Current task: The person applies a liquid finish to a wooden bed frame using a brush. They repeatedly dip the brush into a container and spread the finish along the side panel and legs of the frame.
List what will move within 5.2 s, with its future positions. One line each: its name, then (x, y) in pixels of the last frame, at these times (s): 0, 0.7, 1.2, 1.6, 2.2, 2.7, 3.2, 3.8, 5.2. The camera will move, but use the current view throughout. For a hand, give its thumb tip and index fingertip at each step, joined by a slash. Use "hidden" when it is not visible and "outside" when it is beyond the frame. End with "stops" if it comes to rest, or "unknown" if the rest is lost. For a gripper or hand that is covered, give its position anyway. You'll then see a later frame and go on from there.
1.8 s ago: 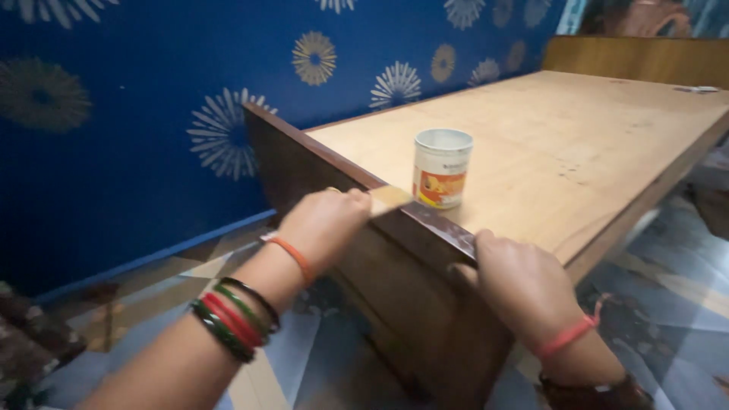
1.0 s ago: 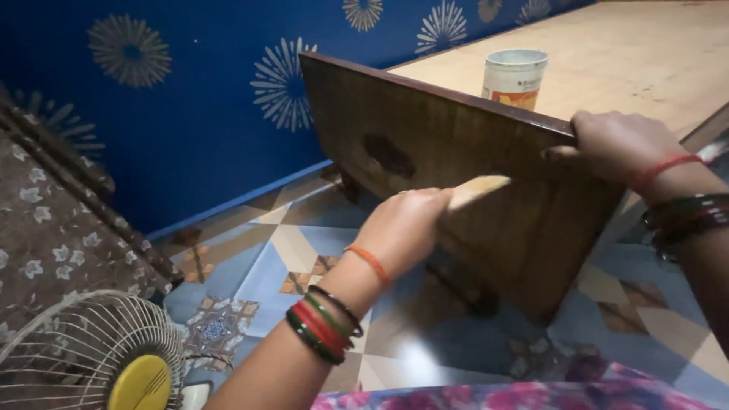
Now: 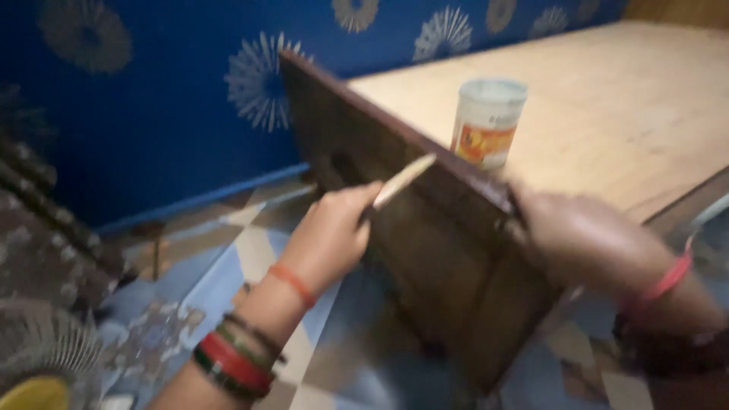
wooden paintbrush: (391, 189) (258, 345) outside outside outside outside (306, 222) (237, 259) hidden
left hand: (364, 217)/(382, 189) (248, 391)/(254, 353) outside outside outside outside/(169, 390) (323, 214)/(333, 177) (249, 246)/(265, 208) unknown
right hand: (505, 225)/(519, 206) (355, 353)/(327, 302) outside outside outside outside/(185, 406) (506, 130)/(518, 96) (492, 159)/(498, 130) unknown

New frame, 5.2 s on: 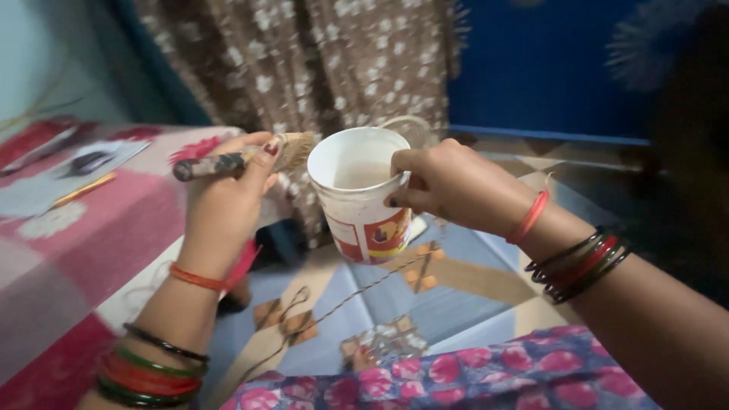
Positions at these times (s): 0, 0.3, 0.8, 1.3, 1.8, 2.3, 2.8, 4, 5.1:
wooden paintbrush: (248, 161) (186, 238) (201, 297) (251, 327) (256, 338) (284, 345) (306, 334) (402, 279) (321, 293)
white plastic tub with red label: (364, 196) (283, 254) (284, 299) (314, 336) (324, 321) (318, 314) (318, 314) (401, 293) (332, 276)
pink and white floral tablecloth: (97, 256) (97, 256) (97, 256) (97, 256) (97, 256) (97, 256) (97, 256) (97, 256) (39, 220)
left hand: (269, 149)/(275, 142) (207, 226)/(206, 220) (217, 287)/(216, 282) (257, 319)/(258, 317) (265, 328)/(267, 327) (301, 338)/(297, 332) (316, 333)/(306, 319) (377, 287)/(385, 286) (134, 164)/(132, 184)
right hand: (394, 196)/(400, 184) (312, 251)/(317, 240) (302, 300)/(307, 290) (327, 345)/(332, 341) (337, 333)/(338, 327) (308, 374)/(302, 338) (313, 356)/(306, 331) (393, 284)/(394, 279) (306, 301)/(306, 289)

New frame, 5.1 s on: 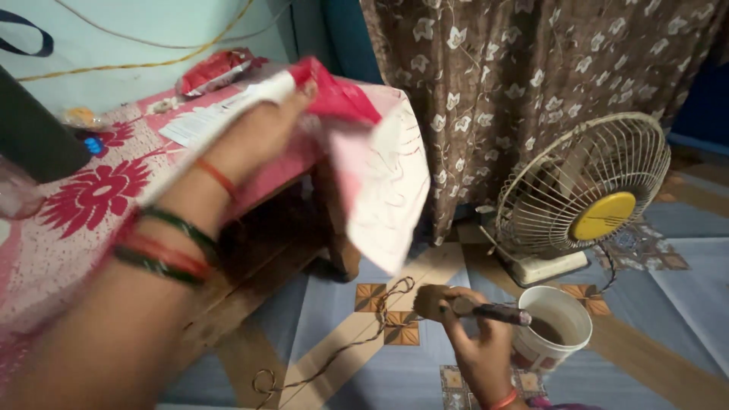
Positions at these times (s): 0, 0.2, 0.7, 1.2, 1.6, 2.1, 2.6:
wooden paintbrush: (467, 307) (464, 299) (463, 299) (464, 296) (476, 294) (541, 299) (559, 313)
pink and white floral tablecloth: (216, 142) (226, 136) (200, 134) (187, 138) (177, 140) (177, 159) (176, 162)
left hand: (309, 95)/(298, 118) (258, 57)/(238, 53) (311, 170)/(324, 110) (308, 125)/(305, 122) (293, 100)/(286, 96) (306, 182)/(292, 137) (257, 187)/(270, 153)
right hand: (445, 309)/(448, 294) (442, 301)/(444, 287) (437, 302)/(439, 285) (439, 299)/(442, 283) (448, 296)/(452, 279) (510, 293)/(520, 283) (549, 315)/(556, 307)

